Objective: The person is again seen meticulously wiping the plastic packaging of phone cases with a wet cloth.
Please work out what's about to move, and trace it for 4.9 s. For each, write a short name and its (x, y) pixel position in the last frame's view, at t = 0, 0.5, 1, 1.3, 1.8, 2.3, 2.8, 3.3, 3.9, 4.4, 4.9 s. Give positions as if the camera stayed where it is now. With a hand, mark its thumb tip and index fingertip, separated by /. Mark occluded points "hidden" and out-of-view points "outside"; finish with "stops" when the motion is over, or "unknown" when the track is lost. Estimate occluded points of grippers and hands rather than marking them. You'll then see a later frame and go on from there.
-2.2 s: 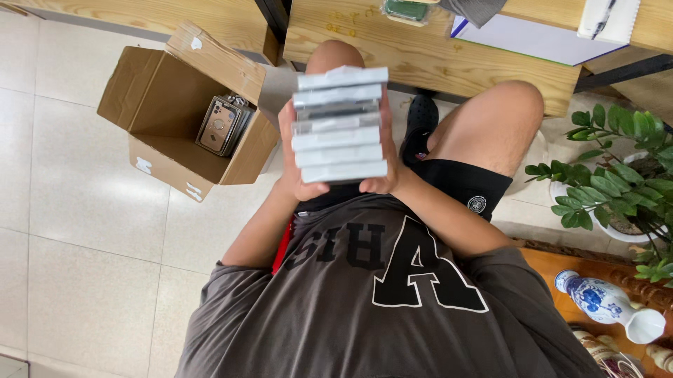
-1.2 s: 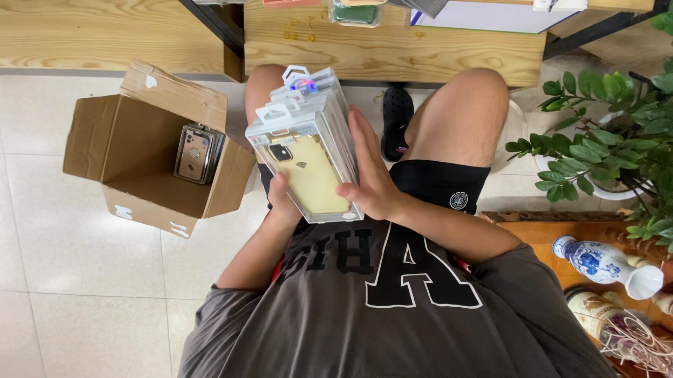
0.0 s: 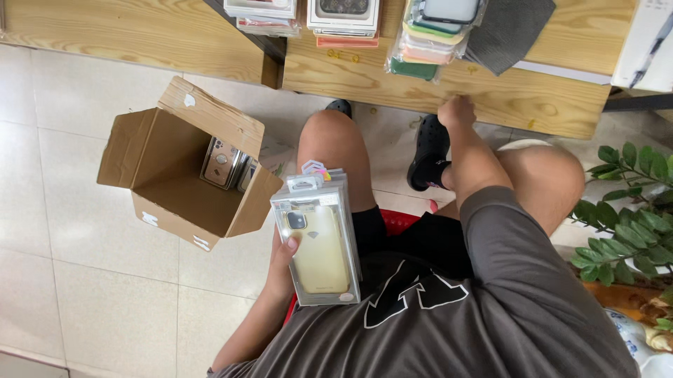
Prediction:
stack of packaged phone cases: (318, 239) (325, 247) (327, 272) (349, 277) (357, 301) (360, 306) (359, 307) (357, 307) (357, 298) (356, 305) (357, 305)
yellow rubber band: hidden hidden (375, 173) (372, 194) (368, 229) (362, 240) (355, 239) (356, 238) (356, 234) (347, 240) (349, 285)
left hand: (301, 240)/(302, 201) (308, 248)/(304, 204) (317, 302)/(280, 225) (347, 333)/(282, 263) (329, 356)/(300, 310) (363, 258)/(363, 252) (361, 260)/(363, 249) (355, 249)/(355, 253) (346, 246)/(348, 244) (325, 270)/(313, 261) (303, 304)/(306, 285)
right hand: (442, 104)/(454, 103) (395, 129)/(387, 127) (382, 176)/(379, 168) (380, 223)/(379, 214) (379, 234)/(379, 222) (371, 239)/(370, 231) (363, 238)/(363, 231) (364, 240)/(364, 235) (377, 233)/(375, 231) (375, 240)/(373, 234) (386, 262)/(382, 265)

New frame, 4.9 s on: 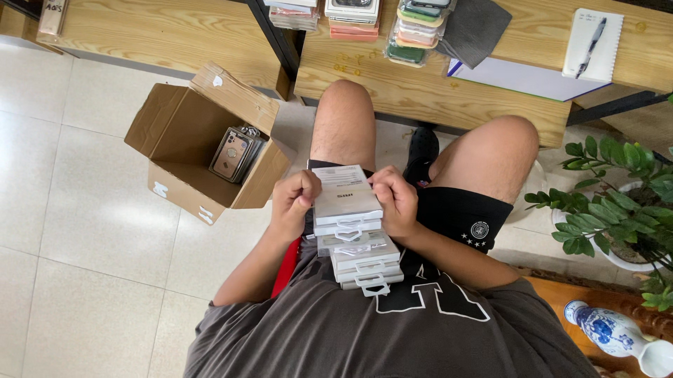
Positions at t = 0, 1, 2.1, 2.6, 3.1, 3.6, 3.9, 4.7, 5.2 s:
stack of packaged phone cases: (353, 226) (353, 226) (352, 214) (355, 204) (351, 176) (340, 146) (341, 127) (370, 135) (395, 124)
yellow rubber band: (347, 202) (348, 289) hidden hidden hidden hidden hidden (371, 153) (398, 169)
left hand: (305, 204)/(307, 208) (324, 313)/(298, 259) (345, 257)/(316, 251) (341, 255)/(312, 207) (353, 232)/(297, 164) (345, 210)/(300, 134) (321, 149)/(343, 117) (333, 138)/(338, 104) (359, 135)/(373, 102)
right hand: (380, 186)/(376, 198) (393, 283)/(427, 273) (377, 249)/(385, 244) (371, 239)/(372, 215) (365, 222)/(383, 147) (339, 205)/(361, 141) (368, 189)/(389, 112) (363, 220)/(407, 145) (463, 146)/(413, 133)

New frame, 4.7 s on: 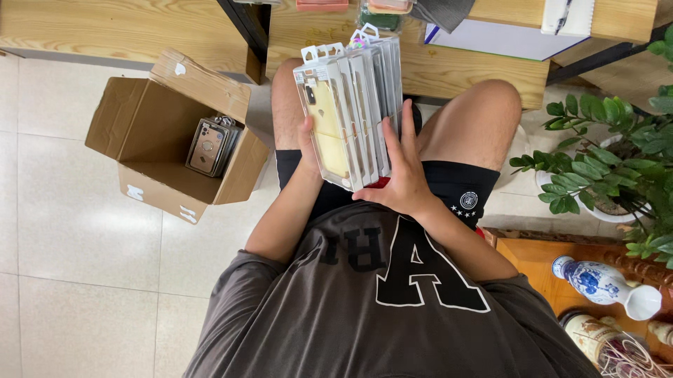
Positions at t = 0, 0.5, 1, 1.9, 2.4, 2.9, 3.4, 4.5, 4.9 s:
stack of packaged phone cases: (349, 113) (375, 100) (347, 100) (350, 122) (354, 124) (358, 120) (359, 116) (383, 108) (389, 103)
yellow rubber band: (352, 132) (382, 147) (354, 115) (358, 145) (361, 147) (365, 143) (369, 133) hidden hidden
left hand: (310, 120)/(312, 84) (338, 114)/(349, 78) (318, 116)/(335, 84) (310, 114)/(337, 87) (311, 115)/(341, 93) (311, 118)/(345, 102) (313, 117)/(347, 103) (371, 188)/(338, 100) (379, 171)/(349, 91)
right hand: (350, 204)/(388, 120) (446, 117)/(393, 108) (403, 150)/(400, 129) (375, 181)/(394, 140) (370, 185)/(396, 140) (363, 188)/(403, 135) (363, 178)/(417, 125) (425, 129)/(397, 117) (427, 124)/(398, 114)

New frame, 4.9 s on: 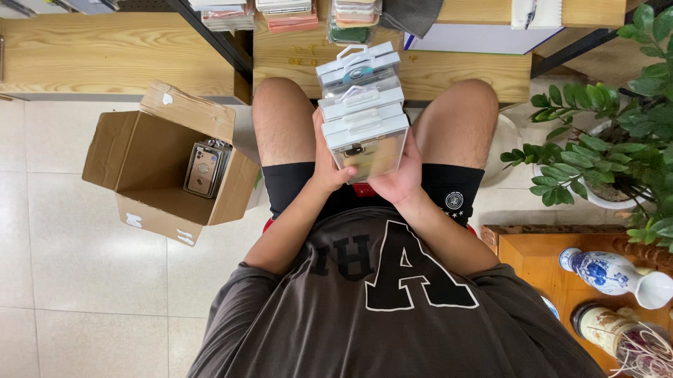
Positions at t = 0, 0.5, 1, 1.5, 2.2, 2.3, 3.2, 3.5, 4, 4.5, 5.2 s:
stack of packaged phone cases: (363, 113) (379, 86) (386, 88) (445, 38) (433, 42) (431, 41) (493, 14) (494, 3) outside stops
yellow rubber band: hidden (380, 103) (387, 99) (448, 36) (433, 47) (432, 45) (498, 3) hidden hidden hidden hidden
small white spiral notebook: (537, 12) (537, 12) (537, 12) (537, 12) (537, 12) (537, 12) (537, 12) (537, 12) (537, 12) (547, 6) (404, 63)
gray-grip ballpoint pen: (531, 13) (531, 13) (531, 13) (531, 13) (531, 13) (531, 13) hidden hidden hidden hidden (425, 75)
left hand: (359, 180)/(323, 106) (363, 97)/(360, 65) (372, 92)/(368, 67) (384, 85)/(384, 69) (393, 103)/(392, 76) (393, 104)/(390, 77) (405, 124)/(403, 106) (402, 130)/(399, 112) (402, 141)/(400, 122) (397, 144)/(393, 126) (394, 63)/(427, 43)
right hand: (404, 130)/(375, 122) (420, 126)/(412, 92) (394, 135)/(414, 89) (461, 77)/(448, 71) (443, 83)/(446, 50) (443, 82)/(446, 51) (513, 30)/(498, 27) outside/(498, 2) (529, 27)/outside (543, 33)/(548, 5) (419, 114)/(418, 112)

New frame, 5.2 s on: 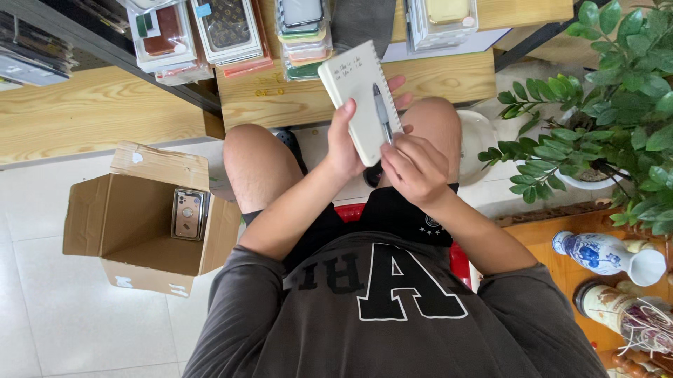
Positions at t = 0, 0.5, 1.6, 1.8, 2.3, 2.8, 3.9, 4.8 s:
small white spiral notebook: (361, 102) (314, 52) (313, 64) (314, 65) (317, 69) (306, 62) (311, 62) (316, 67)
gray-grip ballpoint pen: (383, 113) (379, 9) (347, 44) (326, 37) (323, 57) stops
left hand: (350, 105)/(381, 75) (284, 63)/(348, 38) (309, 83)/(340, 62) (308, 83)/(339, 63) (299, 79)/(340, 71) (290, 67)/(335, 68) (297, 70)/(343, 70) (299, 76)/(346, 74)
right hand: (384, 150)/(382, 150) (364, 83)/(366, 50) (346, 48)/(342, 74) (336, 58)/(323, 42) (317, 73)/(316, 64) (311, 67)/(322, 79) (311, 63)/(321, 74) (312, 66)/(325, 81)

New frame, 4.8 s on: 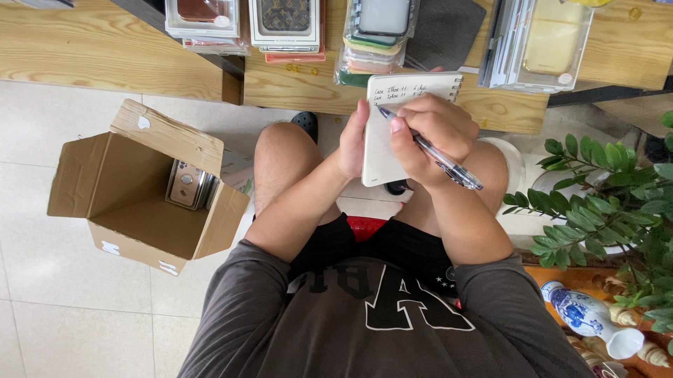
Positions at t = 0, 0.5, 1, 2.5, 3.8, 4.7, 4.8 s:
gray-grip ballpoint pen: (429, 147) (432, 149) (436, 148) (438, 147) (442, 143) stops
right hand: (394, 117)/(401, 133) (397, 116)/(406, 137) (400, 114)/(411, 137) (402, 116)/(413, 137) (408, 110)/(418, 133) (411, 109)/(422, 137) (410, 108)/(422, 137)

